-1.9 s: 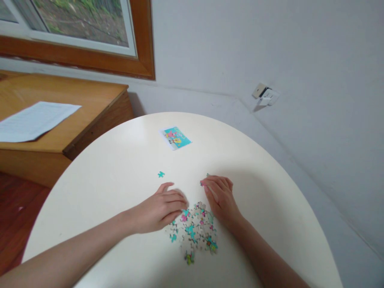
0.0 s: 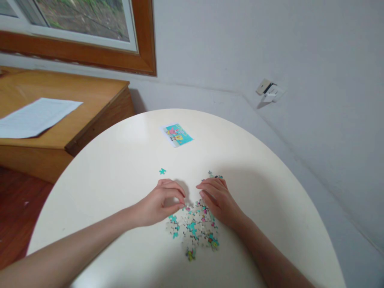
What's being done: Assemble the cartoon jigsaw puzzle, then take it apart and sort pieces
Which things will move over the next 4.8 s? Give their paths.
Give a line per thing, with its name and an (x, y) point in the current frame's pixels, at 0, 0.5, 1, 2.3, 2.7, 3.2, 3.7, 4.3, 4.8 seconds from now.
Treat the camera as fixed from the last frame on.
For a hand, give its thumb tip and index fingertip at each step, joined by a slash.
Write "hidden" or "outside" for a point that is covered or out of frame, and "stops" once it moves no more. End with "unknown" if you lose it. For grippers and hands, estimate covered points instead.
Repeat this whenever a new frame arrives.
pink and teal puzzle piece: (185, 205) (177, 189) (182, 188) (207, 183) (209, 184) hidden hidden hidden hidden
teal puzzle piece: hidden hidden hidden hidden hidden (184, 212) (181, 195) (178, 195) (172, 183)
left hand: (185, 204)/(183, 208) (173, 185)/(173, 189) (171, 192)/(179, 193) (171, 203)/(180, 209) (172, 201)/(179, 208) (184, 217)/(184, 213) (177, 193)/(179, 199) (175, 192)/(179, 195) (172, 196)/(179, 202)
right hand: (202, 192)/(196, 190) (202, 192)/(195, 190) (202, 192)/(195, 190) (209, 183)/(201, 178) (212, 181)/(206, 177) (209, 185)/(201, 182) stops

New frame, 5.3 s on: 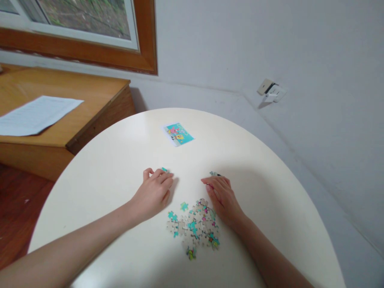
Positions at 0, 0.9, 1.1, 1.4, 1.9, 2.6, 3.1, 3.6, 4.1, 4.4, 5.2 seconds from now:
mint green puzzle piece: (184, 206) (184, 207) (184, 208) (184, 206) (182, 199) (180, 197) (165, 175) stops
green and yellow puzzle piece: hidden hidden hidden hidden hidden hidden (199, 204) (199, 204) (202, 187) (196, 186) (174, 178)
left hand: (165, 188)/(172, 189) (178, 211)/(188, 216) (178, 207)/(188, 208) (177, 206)/(189, 207) (178, 208)/(189, 209) (178, 202)/(186, 204) (164, 186)/(171, 179) (166, 186)/(173, 180) (166, 187)/(173, 180) (166, 187)/(173, 180) (174, 191)/(185, 185)
right hand: (208, 186)/(201, 183) (208, 186)/(200, 184) (208, 187)/(200, 184) (208, 187)/(200, 184) (207, 186)/(200, 184) (207, 187)/(200, 184) (202, 207)/(196, 206) (200, 203)/(201, 206) (205, 188)/(203, 192) (203, 189)/(198, 190) (208, 194)/(193, 189)

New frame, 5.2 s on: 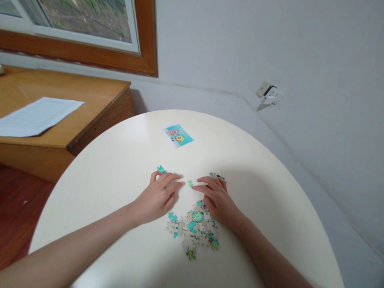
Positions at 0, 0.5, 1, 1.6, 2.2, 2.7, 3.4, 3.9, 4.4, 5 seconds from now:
multicolored puzzle piece: hidden (198, 203) (197, 204) (204, 189) (206, 187) stops
pale green puzzle piece: hidden hidden hidden hidden hidden hidden hidden (194, 202) (190, 191) (188, 193)
left hand: (174, 191)/(185, 185) (189, 210)/(196, 191) (181, 192)/(184, 184) (176, 189)/(180, 186) (189, 226)/(203, 217) (188, 219)/(197, 219) (187, 230)/(199, 225) (189, 219)/(200, 208) (186, 210)/(195, 195) (186, 212)/(195, 198)
right hand: (208, 194)/(193, 189) (203, 203)/(196, 201) (198, 202)/(201, 205) (203, 186)/(203, 190) (206, 183)/(203, 185) stops

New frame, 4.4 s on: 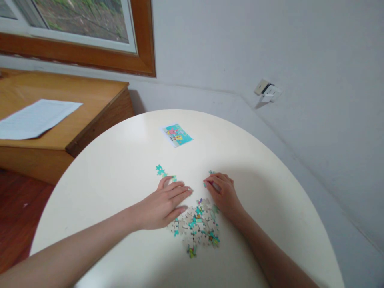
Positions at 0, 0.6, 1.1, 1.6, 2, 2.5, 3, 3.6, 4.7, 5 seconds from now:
pale green puzzle piece: (190, 190) (188, 192) (188, 193) hidden hidden hidden hidden (166, 171) stops
purple and yellow puzzle piece: (200, 201) (200, 201) (199, 201) (199, 202) (198, 197) (196, 193) (196, 193) (195, 193) hidden hidden
left hand: (186, 209)/(195, 194) (185, 211)/(195, 197) (185, 214)/(194, 204) (183, 201)/(189, 194) (176, 189)/(180, 180) (175, 189)/(179, 180) (176, 189)/(180, 182) (186, 226)/(194, 224) (187, 216)/(197, 210) (187, 214)/(198, 206)
right hand: (207, 182)/(203, 184) (207, 181)/(204, 184) (201, 196)/(197, 195) (205, 201)/(200, 203) (200, 198)/(197, 198) (200, 194)/(196, 193) (201, 198)/(195, 199) (197, 201)/(192, 200) (207, 184)/(202, 186) (207, 184)/(202, 185)

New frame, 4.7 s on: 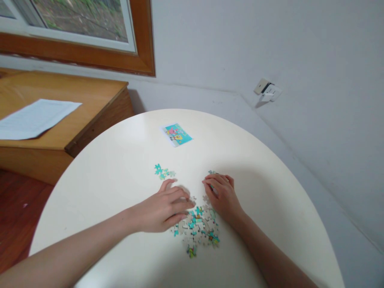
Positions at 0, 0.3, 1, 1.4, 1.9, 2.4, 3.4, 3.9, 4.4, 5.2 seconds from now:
teal and magenta puzzle piece: (193, 199) (192, 197) (196, 196) (194, 196) (197, 190) (194, 192) (199, 184) hidden hidden hidden
left hand: (187, 216)/(197, 210) (187, 214)/(197, 205) (186, 212)/(197, 204) (184, 204)/(193, 199) (184, 203)/(192, 198) (187, 217)/(197, 204) (180, 198)/(182, 204) stops
right hand: (207, 184)/(202, 185) (207, 183)/(202, 185) (199, 193)/(197, 192) (195, 197)/(197, 195) (198, 192)/(200, 196) (202, 189)/(199, 194) (200, 189)/(196, 190) (201, 204)/(192, 194) (198, 208)/(191, 195) (199, 212)/(191, 197)

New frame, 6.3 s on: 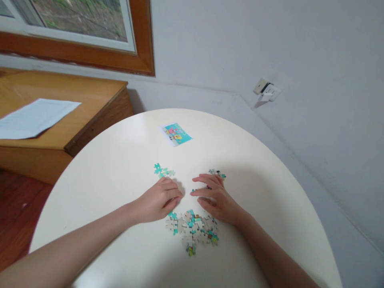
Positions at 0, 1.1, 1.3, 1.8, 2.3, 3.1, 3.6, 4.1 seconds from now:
teal patterned puzzle piece: (194, 190) (203, 184) hidden hidden hidden hidden hidden hidden
teal and orange puzzle piece: hidden hidden hidden (191, 202) (190, 202) (190, 200) (191, 197) (196, 186)
left hand: (180, 197)/(181, 205) (181, 203)/(184, 208) (183, 222)/(193, 220) (183, 208)/(193, 207) (182, 204)/(190, 203) (182, 204)/(190, 202) (181, 204)/(189, 204) (182, 204)/(187, 205)
right hand: (200, 196)/(192, 195) (202, 189)/(200, 193) (201, 188)/(199, 192) (201, 190)/(198, 192) (193, 203)/(191, 197) (196, 198)/(192, 199) (197, 194)/(194, 195) (199, 187)/(201, 188)

